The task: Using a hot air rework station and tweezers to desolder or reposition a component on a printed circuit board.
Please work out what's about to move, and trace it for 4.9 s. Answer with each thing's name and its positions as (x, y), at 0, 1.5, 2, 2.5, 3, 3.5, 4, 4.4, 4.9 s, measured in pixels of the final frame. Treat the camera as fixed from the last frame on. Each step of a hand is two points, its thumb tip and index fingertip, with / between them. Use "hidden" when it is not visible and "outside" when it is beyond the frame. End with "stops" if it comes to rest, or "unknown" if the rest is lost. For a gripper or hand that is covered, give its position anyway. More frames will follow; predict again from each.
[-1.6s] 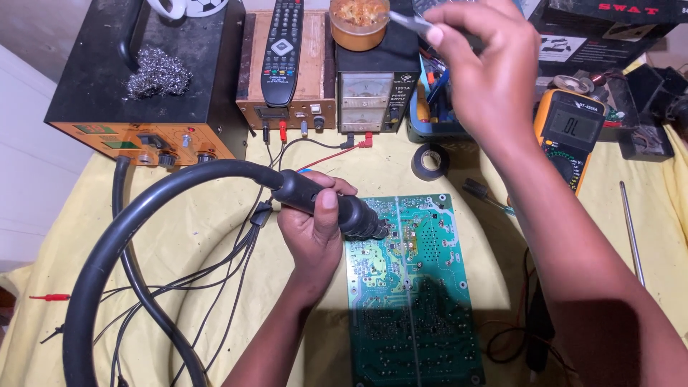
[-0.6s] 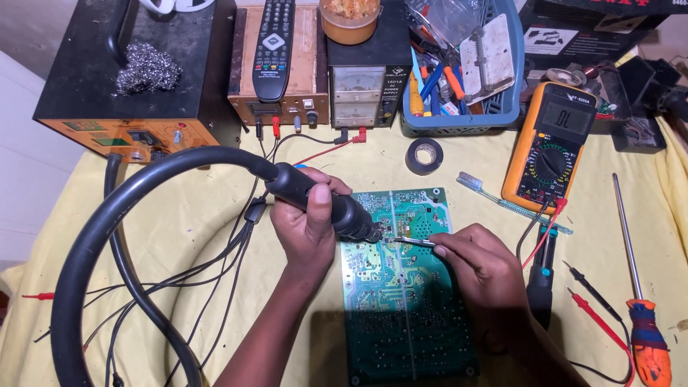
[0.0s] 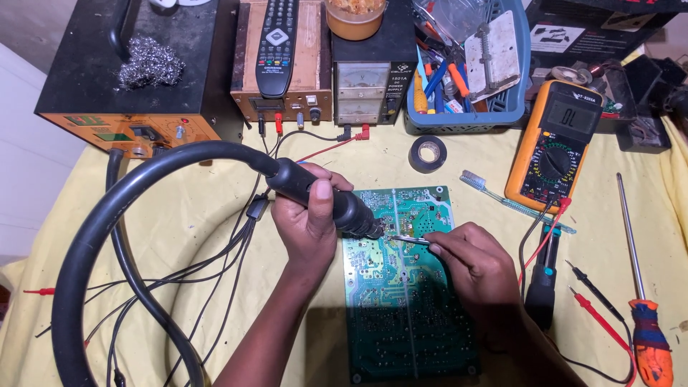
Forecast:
metal tweezers: (420, 241) (426, 231) (444, 195) (412, 4) outside outside outside outside outside
right hand: (432, 251)/(424, 233) (438, 232)/(430, 223) (456, 199)/(448, 189) outside outside outside outside outside outside

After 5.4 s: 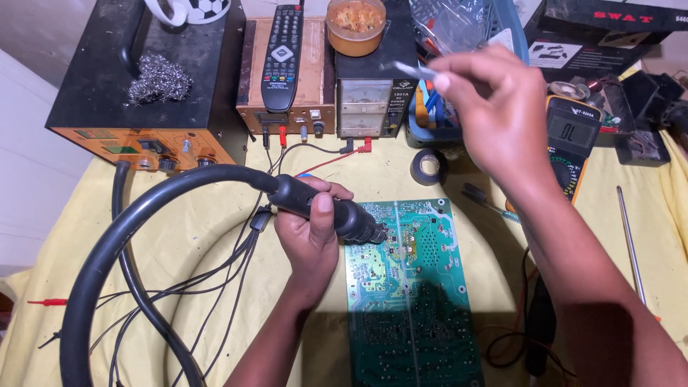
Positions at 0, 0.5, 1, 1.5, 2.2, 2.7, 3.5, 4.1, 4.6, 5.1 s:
black hot air gun with hose: (318, 204) (319, 207) (320, 207) (321, 207) (320, 205) (331, 209) stops
metal tweezers: (424, 74) (428, 237) (421, 239) (420, 239) (429, 237) (471, 256) (488, 234) stops
left hand: (325, 194)/(330, 188) (327, 195)/(334, 188) (328, 196)/(333, 189) (329, 195)/(334, 188) (327, 193)/(332, 187) (341, 202)/(339, 192) (339, 201)/(338, 192) (340, 200)/(340, 190) stops
right hand: (439, 76)/(429, 65) (443, 239)/(432, 229) (435, 240)/(426, 232) (433, 240)/(425, 232) (441, 240)/(433, 232) (479, 267)/(475, 250) (498, 247)/(495, 233) (495, 252)/(494, 238) stops

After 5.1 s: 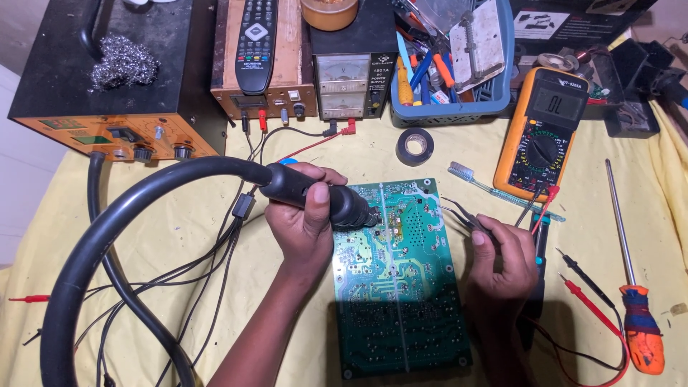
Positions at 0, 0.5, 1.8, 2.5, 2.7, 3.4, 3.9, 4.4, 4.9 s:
metal tweezers: (472, 219) (471, 220) (471, 220) (472, 220) (471, 220) (471, 220) (471, 220) (470, 221) (428, 219)
right hand: (481, 230)/(482, 219) (482, 231)/(482, 220) (480, 232)/(481, 220) (480, 232)/(481, 220) (480, 232)/(482, 220) (480, 232)/(481, 220) (479, 232)/(481, 220) (479, 232)/(479, 220) (440, 225)/(435, 211)

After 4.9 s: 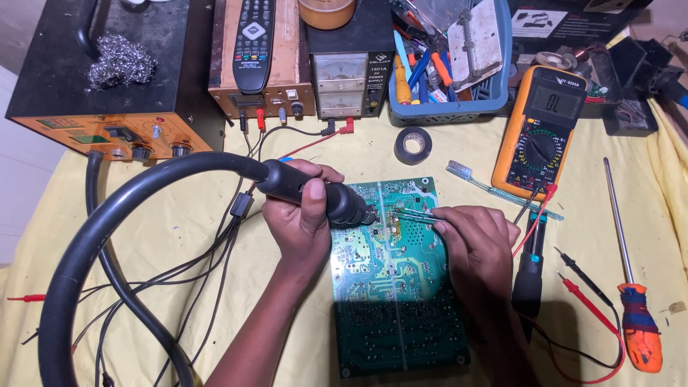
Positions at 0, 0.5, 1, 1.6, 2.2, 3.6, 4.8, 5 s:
metal tweezers: (426, 217) (408, 219) (407, 218) (408, 218) (408, 217) (399, 183) (413, 232) (414, 234)
right hand: (438, 223)/(433, 210) (422, 220)/(416, 212) (421, 219)/(414, 212) (422, 217)/(413, 212) (422, 215)/(414, 209) (412, 182)/(405, 178) (429, 232)/(421, 223) (431, 233)/(422, 224)

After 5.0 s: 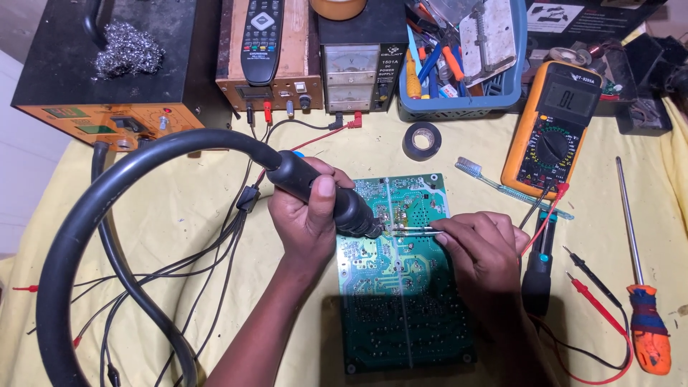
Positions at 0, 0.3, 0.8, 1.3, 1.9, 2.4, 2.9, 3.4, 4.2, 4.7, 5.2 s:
metal tweezers: (424, 231) (426, 232) (429, 233) (430, 234) (430, 234) (429, 233) (434, 233) (440, 231) (435, 231) (423, 230) (422, 229)
right hand: (441, 230)/(432, 221) (442, 237)/(435, 228) (444, 239)/(438, 228) (445, 240)/(440, 230) (447, 240)/(440, 230) (446, 239)/(440, 229) (451, 238)/(444, 229) (457, 234)/(450, 227) (453, 237)/(446, 228) (439, 235)/(433, 226) (438, 235)/(433, 226)

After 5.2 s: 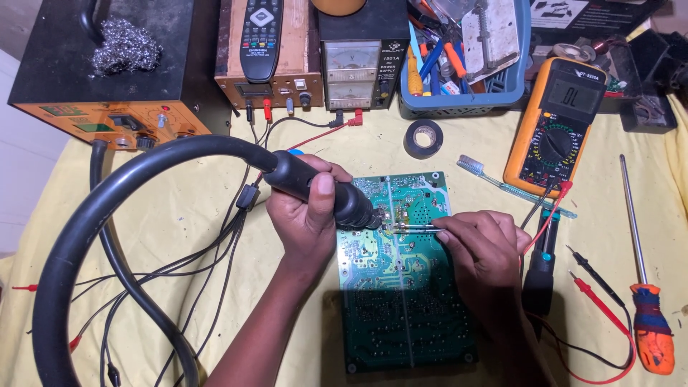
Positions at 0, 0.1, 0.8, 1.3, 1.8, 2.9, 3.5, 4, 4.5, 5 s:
right hand: (440, 234)/(434, 225) (440, 234)/(433, 224) (436, 223)/(427, 215) (433, 222)/(424, 215) (434, 222)/(424, 214) (434, 223)/(426, 215) (437, 223)/(428, 216) (439, 221)/(430, 214) (438, 221)/(428, 214) (433, 222)/(423, 213)

